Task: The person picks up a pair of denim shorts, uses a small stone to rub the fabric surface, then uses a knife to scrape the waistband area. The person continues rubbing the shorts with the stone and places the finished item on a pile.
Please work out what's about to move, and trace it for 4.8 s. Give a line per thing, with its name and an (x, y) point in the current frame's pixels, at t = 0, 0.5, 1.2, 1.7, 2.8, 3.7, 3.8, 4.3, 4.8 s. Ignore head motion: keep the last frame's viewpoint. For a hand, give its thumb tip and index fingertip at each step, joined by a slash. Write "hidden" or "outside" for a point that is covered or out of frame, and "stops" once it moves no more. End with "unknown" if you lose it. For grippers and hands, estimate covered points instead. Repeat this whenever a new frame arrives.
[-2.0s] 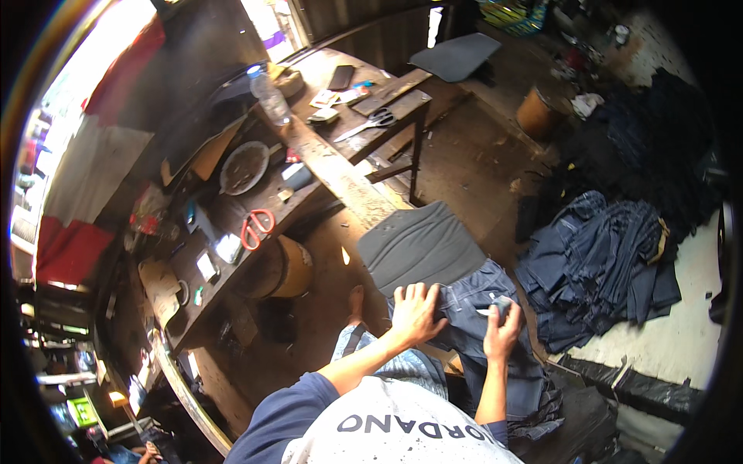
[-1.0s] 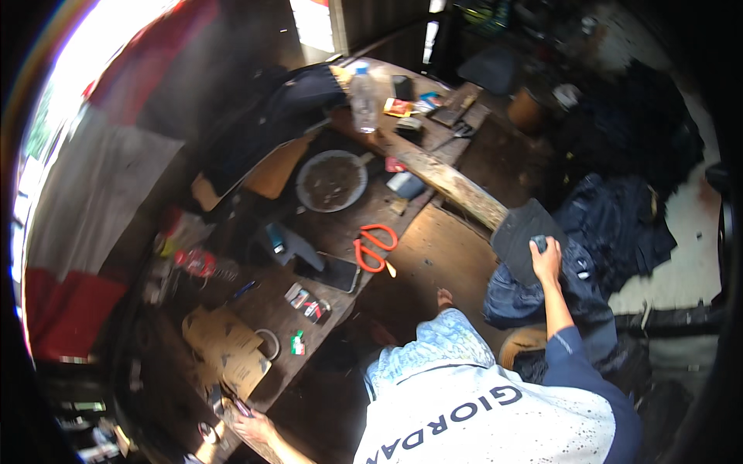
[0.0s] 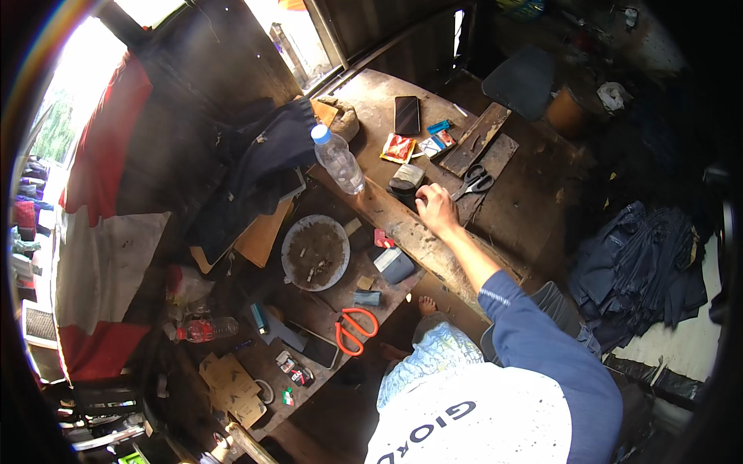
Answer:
screwdriver with red and black handle: hidden hidden (281, 436) (292, 417) (467, 374) (540, 323) (540, 322) (564, 315) (562, 312)
left hand: (248, 440)/(248, 437) (234, 434)/(234, 425) (269, 441)/(278, 430) (281, 419)/(286, 406) (420, 366)/(425, 363) (491, 310)/(486, 304) (490, 309)/(486, 304) (509, 300)/(497, 288) (493, 298)/(503, 293)
right hand: (415, 204)/(418, 200) (421, 202)/(425, 197) (409, 196)/(416, 186) (450, 199)/(451, 191) (511, 300)/(512, 299) (505, 300)/(508, 301) (505, 300)/(507, 300) (500, 300)/(504, 299) (495, 300)/(499, 299)

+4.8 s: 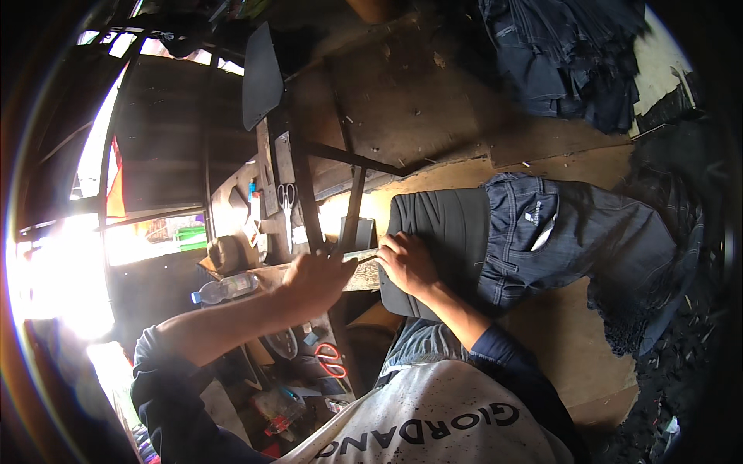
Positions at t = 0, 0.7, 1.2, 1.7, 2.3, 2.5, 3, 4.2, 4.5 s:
screwdriver with red and black handle: (352, 259) (355, 255) (359, 257) (358, 257) (359, 261) (372, 254) hidden hidden (376, 257)
left hand: (333, 285)/(352, 264) (325, 277)/(341, 262) (328, 276)/(346, 262) (343, 276)/(357, 247) (346, 293)/(348, 280) (344, 283)/(347, 275) (350, 280)/(357, 267) (350, 288)/(349, 279) (349, 288)/(349, 280)

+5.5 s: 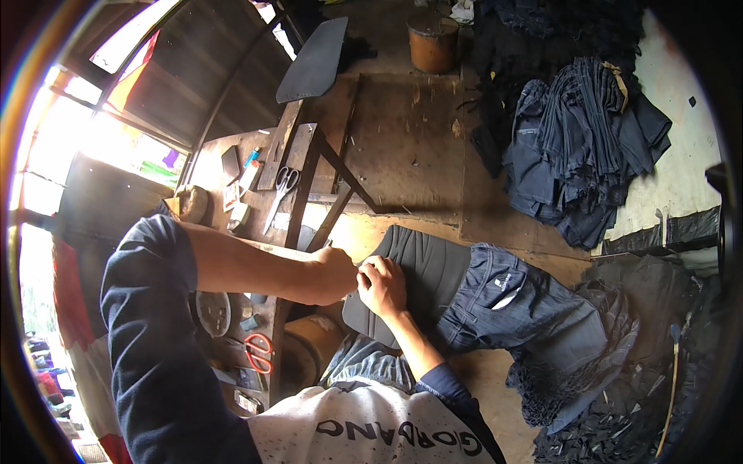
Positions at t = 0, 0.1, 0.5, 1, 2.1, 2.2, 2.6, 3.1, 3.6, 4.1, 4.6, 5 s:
screwdriver with red and black handle: (352, 268) (351, 267) (339, 273) (340, 268) (341, 267) (334, 265) (344, 267) (350, 272) (338, 265) (335, 264) (340, 267) (336, 262)
left hand: (322, 289)/(326, 285) (313, 281)/(317, 274) (313, 277)/(318, 275) (312, 280)/(325, 276) (318, 278)/(334, 265) (326, 272)/(328, 268) (308, 279)/(323, 267) (322, 289)/(323, 283) (315, 273)/(312, 270) (313, 271)/(316, 272) (319, 279)/(319, 280) (326, 271)/(326, 269)

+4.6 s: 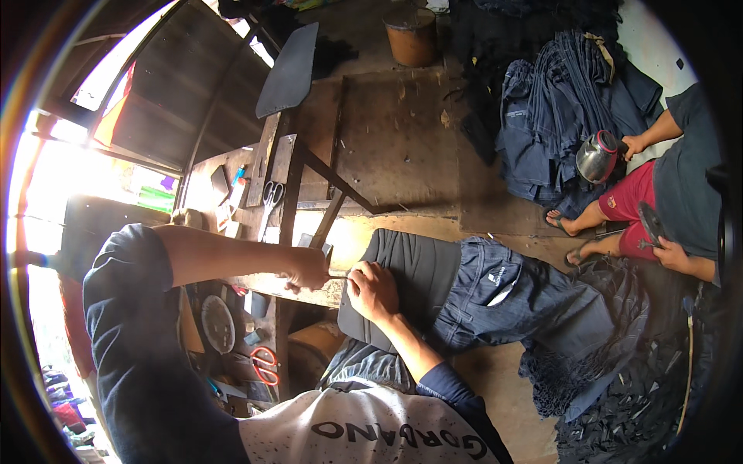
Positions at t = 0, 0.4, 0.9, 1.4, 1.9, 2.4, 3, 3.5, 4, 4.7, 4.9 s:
screwdriver with red and black handle: (331, 276) (326, 272) (325, 274) (335, 272) (332, 274) (338, 276) (346, 277) (328, 270) stops
left hand: (311, 290)/(311, 291) (317, 282)/(317, 280) (314, 284)/(311, 286) (321, 284)/(320, 280) (305, 288)/(312, 280) (324, 293)/(323, 289) (317, 300)/(321, 296) (316, 277)/(318, 275) (327, 270)/(319, 273) (313, 274)/(320, 271) (312, 274)/(314, 274)
right hand: (352, 279)/(354, 280) (353, 280)/(354, 279) (354, 279)/(356, 278) (354, 279)/(356, 278) (353, 280)/(354, 277) (359, 280)/(361, 279) (370, 286)/(373, 285) stops

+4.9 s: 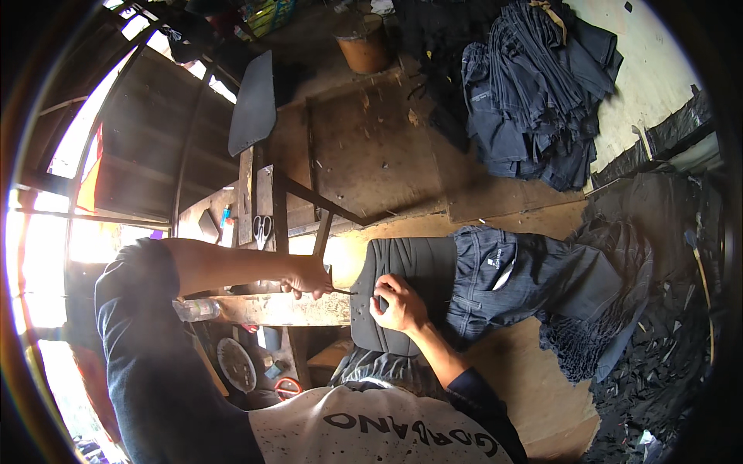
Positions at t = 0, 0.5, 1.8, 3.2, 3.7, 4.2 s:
dark blue denim shorts: (534, 277) (534, 277) (509, 300) (486, 271) (439, 287) (425, 283)
screwdriver with red and black handle: (329, 289) (340, 290) (301, 451) hidden hidden hidden
left hand: (317, 297)/(319, 296) (314, 299)/(325, 292) (309, 454)/(293, 451) (426, 277)/(394, 289) (361, 263)/(378, 263) (380, 261)/(390, 260)
right hand: (374, 299)/(380, 296) (370, 304)/(371, 292) (442, 371)/(445, 359) (471, 275)/(473, 235) (433, 298)/(427, 261) (432, 286)/(440, 264)

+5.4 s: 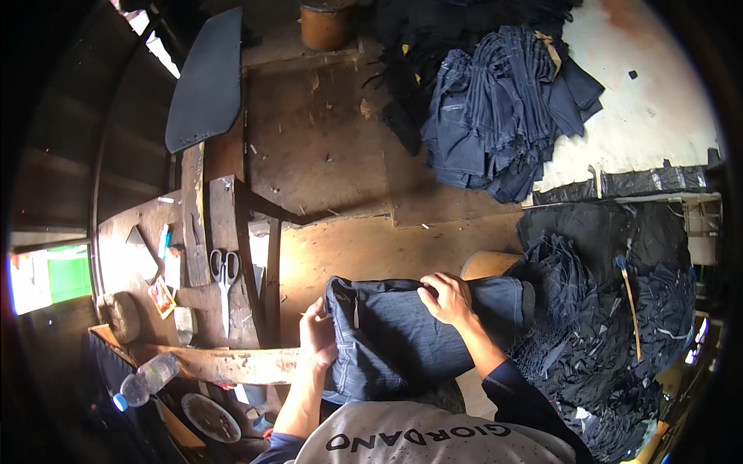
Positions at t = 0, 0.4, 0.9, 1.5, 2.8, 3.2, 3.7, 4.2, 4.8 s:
dark blue denim shorts: (406, 334) (426, 334) (429, 328) (405, 335) (408, 332) (407, 338) (410, 320) (410, 322) (415, 326)
small gray rubbing stone: (252, 414) (252, 414) (252, 414) (252, 414) (311, 419) (387, 321) (393, 341) (389, 288) (400, 342)
left hand: (324, 297)/(347, 295) (417, 333)/(381, 310) (399, 308)/(364, 299) (344, 366)/(330, 376) (364, 412)/(359, 400) (376, 402)/(363, 396) (374, 396)/(369, 397) stops
right hand: (420, 289)/(425, 279) (445, 286)/(451, 282) (459, 284)/(465, 281) (388, 317)/(375, 284) (317, 420)/(310, 405) (381, 329)/(380, 298) (391, 349)/(388, 326) (388, 295)/(389, 274) (393, 341)/(391, 319)

